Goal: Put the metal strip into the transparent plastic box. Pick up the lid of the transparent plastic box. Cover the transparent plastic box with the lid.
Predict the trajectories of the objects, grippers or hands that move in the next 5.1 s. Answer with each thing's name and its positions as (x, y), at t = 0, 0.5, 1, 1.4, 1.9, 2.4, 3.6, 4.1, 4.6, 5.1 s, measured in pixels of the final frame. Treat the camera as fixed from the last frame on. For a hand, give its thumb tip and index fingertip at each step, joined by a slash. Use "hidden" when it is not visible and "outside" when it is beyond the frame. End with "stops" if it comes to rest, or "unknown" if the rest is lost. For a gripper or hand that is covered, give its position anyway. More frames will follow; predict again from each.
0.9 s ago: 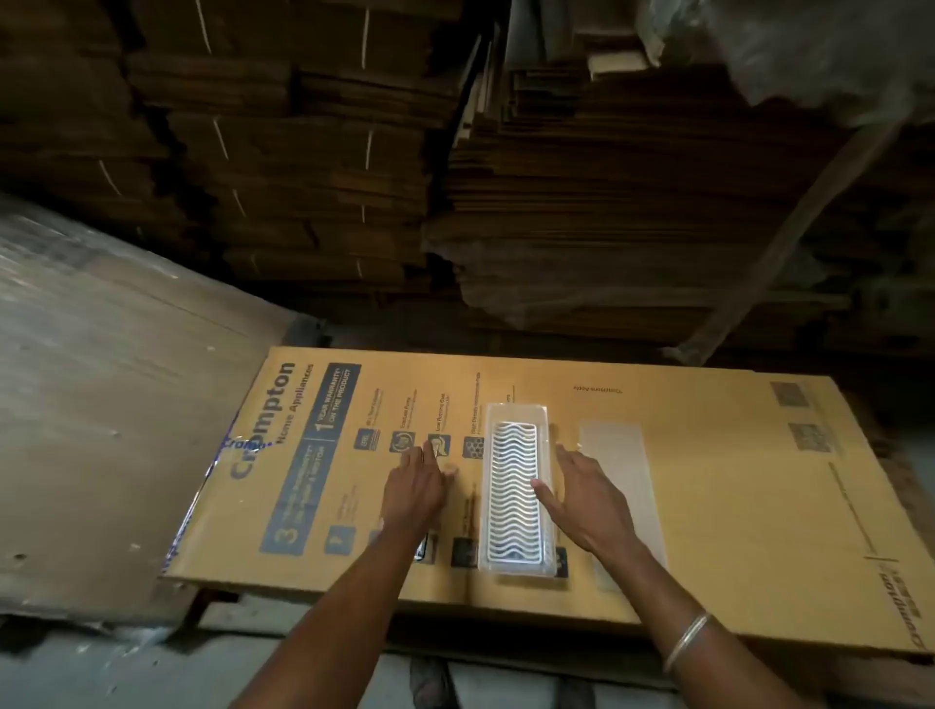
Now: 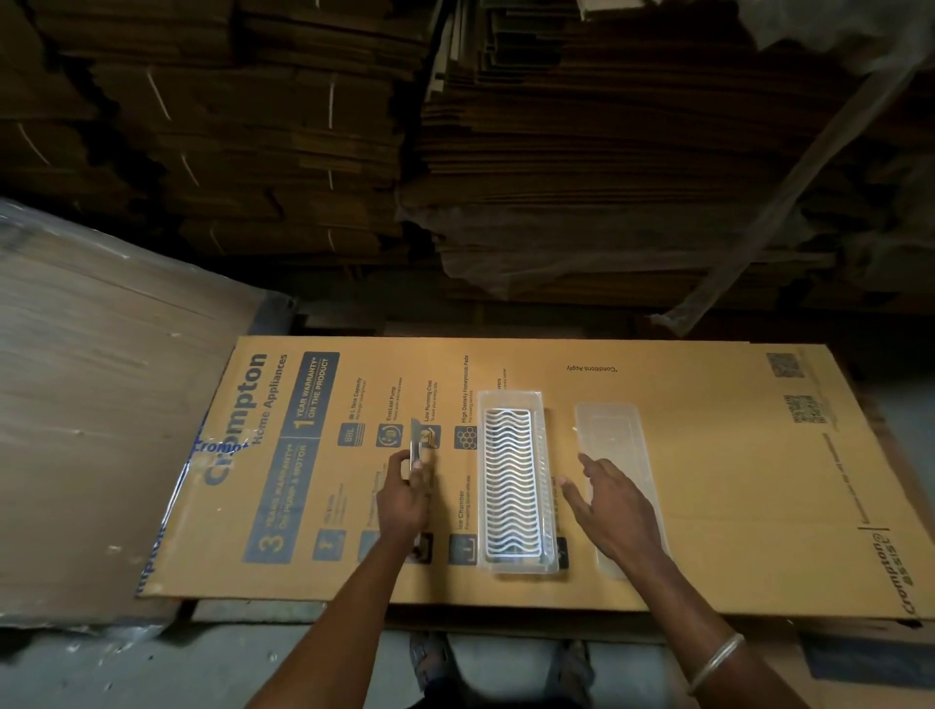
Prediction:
metal strip: (416, 474) (438, 463) (478, 479) (513, 483) (513, 487) stops
transparent plastic lid: (619, 482) (619, 482) (619, 482) (619, 482) (619, 482) (619, 483) (514, 479) stops
left hand: (419, 459)/(415, 457) (440, 456)/(425, 420) (479, 459)/(492, 468) (504, 466)/(506, 467) (499, 462)/(512, 465) (501, 461)/(506, 452) (475, 567)/(473, 525) (485, 538)/(473, 486) (491, 492)/(488, 390) (493, 486)/(489, 387)
right hand: (565, 477)/(582, 451) (568, 470)/(584, 450) (590, 477)/(604, 459) (617, 492)/(625, 478) (629, 508)/(637, 502) (592, 538)/(644, 511) (467, 535)/(527, 473) (549, 511)/(535, 456) (546, 516)/(531, 406) (540, 506)/(525, 401)

